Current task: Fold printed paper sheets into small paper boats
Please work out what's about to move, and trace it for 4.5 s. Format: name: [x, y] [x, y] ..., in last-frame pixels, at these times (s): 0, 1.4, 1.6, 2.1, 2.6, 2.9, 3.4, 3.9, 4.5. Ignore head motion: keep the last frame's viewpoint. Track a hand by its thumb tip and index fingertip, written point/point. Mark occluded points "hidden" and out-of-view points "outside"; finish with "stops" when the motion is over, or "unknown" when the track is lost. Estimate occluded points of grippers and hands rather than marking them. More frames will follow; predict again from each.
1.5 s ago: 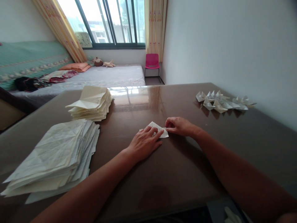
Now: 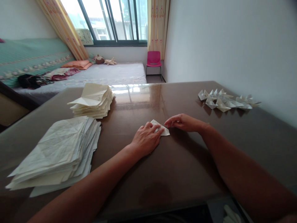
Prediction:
folded printed paper sheet: [159, 128] [154, 130] [153, 130] [153, 129] [153, 130] [153, 130] [153, 130] [154, 132] [155, 134]
left hand: [160, 137]/[165, 130] [138, 122]/[140, 121] [142, 129]/[139, 127] [142, 131]/[141, 130] [141, 131]/[140, 128] [142, 132]/[141, 131] [145, 132]/[142, 128] [146, 136]/[144, 128] [146, 136]/[145, 130]
right hand: [174, 125]/[165, 127] [169, 132]/[160, 133] [170, 132]/[160, 133] [168, 133]/[161, 133] [168, 134]/[161, 134] [169, 133]/[161, 134] [160, 129]/[160, 127] [158, 131]/[159, 126] [156, 133]/[157, 125]

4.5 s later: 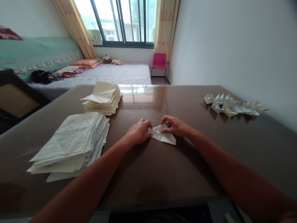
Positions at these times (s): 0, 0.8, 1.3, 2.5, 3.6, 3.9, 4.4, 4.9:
left hand: [152, 135]/[151, 129] [151, 130]/[151, 130] [153, 131]/[152, 132] [151, 134]/[151, 135] [154, 140]/[151, 139] [154, 140]/[151, 139] [148, 140]/[151, 139] [149, 140]/[149, 139]
right hand: [162, 132]/[162, 125] [164, 127]/[164, 125] [160, 131]/[158, 131] [162, 135]/[155, 130] [176, 129]/[173, 130] [173, 132]/[168, 133] [170, 141]/[169, 138] [168, 136]/[168, 138]

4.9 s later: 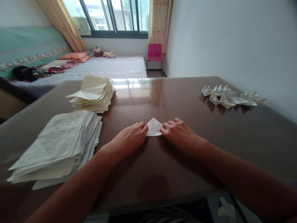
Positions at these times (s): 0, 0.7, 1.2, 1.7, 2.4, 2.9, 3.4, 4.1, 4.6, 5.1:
left hand: [145, 137]/[145, 136] [146, 128]/[146, 130] [146, 125]/[148, 125] [146, 126]/[148, 125] [151, 131]/[155, 126] [148, 136]/[154, 130] [152, 136]/[156, 130] [149, 136]/[150, 134] [147, 137]/[146, 137] [148, 136]/[147, 136]
right hand: [165, 132]/[165, 134] [166, 126]/[166, 129] [166, 126]/[165, 125] [166, 127]/[165, 127] [167, 127]/[165, 128] [166, 126]/[165, 127] [167, 126]/[166, 127] [172, 134]/[168, 129] [168, 134]/[168, 135] [165, 136]/[166, 137]

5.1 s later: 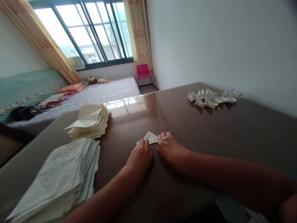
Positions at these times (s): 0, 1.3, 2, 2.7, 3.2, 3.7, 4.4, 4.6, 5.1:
left hand: [146, 151]/[146, 150] [146, 146]/[146, 147] [145, 140]/[145, 142] [150, 142]/[156, 136] [153, 145]/[157, 141] [155, 145]/[154, 144] [152, 144]/[152, 143] [154, 145]/[154, 144] [155, 147]/[155, 146]
right hand: [162, 147]/[163, 148] [159, 138]/[160, 140] [155, 134]/[155, 135] [159, 136]/[153, 134] [161, 135]/[159, 135] [161, 132]/[156, 134] [160, 137]/[154, 133] [158, 140]/[158, 140] [157, 138]/[157, 138]

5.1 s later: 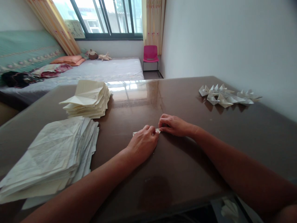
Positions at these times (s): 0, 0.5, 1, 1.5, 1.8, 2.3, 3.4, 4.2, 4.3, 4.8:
folded printed paper sheet: [157, 131] [157, 132] [159, 131] [158, 131] [154, 137] [151, 137] [150, 126] [154, 122] stops
left hand: [158, 138]/[158, 137] [158, 139]/[160, 135] [159, 137]/[160, 135] [158, 138]/[160, 135] [154, 134]/[154, 136] [145, 139]/[148, 132] [140, 139]/[147, 138] [147, 130]/[147, 132] [147, 131]/[147, 132] [147, 128]/[145, 130]
right hand: [161, 129]/[161, 129] [160, 129]/[161, 129] [161, 124]/[162, 124] [161, 127]/[162, 126] [158, 132]/[158, 133] [158, 131]/[158, 133] [154, 132]/[157, 131] [159, 126]/[162, 125] stops

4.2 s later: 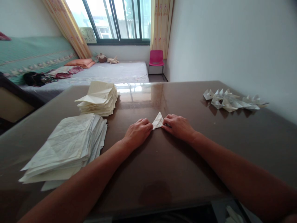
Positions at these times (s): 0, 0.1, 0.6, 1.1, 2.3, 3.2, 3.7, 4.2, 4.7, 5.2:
left hand: [152, 129]/[152, 131] [151, 130]/[151, 131] [151, 127]/[149, 129] [151, 127]/[148, 128] [149, 134]/[153, 132] [150, 133]/[150, 134] [150, 134]/[151, 135] [149, 131]/[152, 130] [152, 129]/[154, 115] [151, 131]/[160, 118]
right hand: [162, 126]/[165, 126] [162, 126]/[166, 126] [162, 126]/[166, 126] [161, 127]/[155, 124] [161, 133]/[154, 129] [155, 133]/[154, 133] [158, 131]/[155, 130] [166, 120]/[163, 113] [161, 122]/[158, 115] [160, 127]/[157, 113]

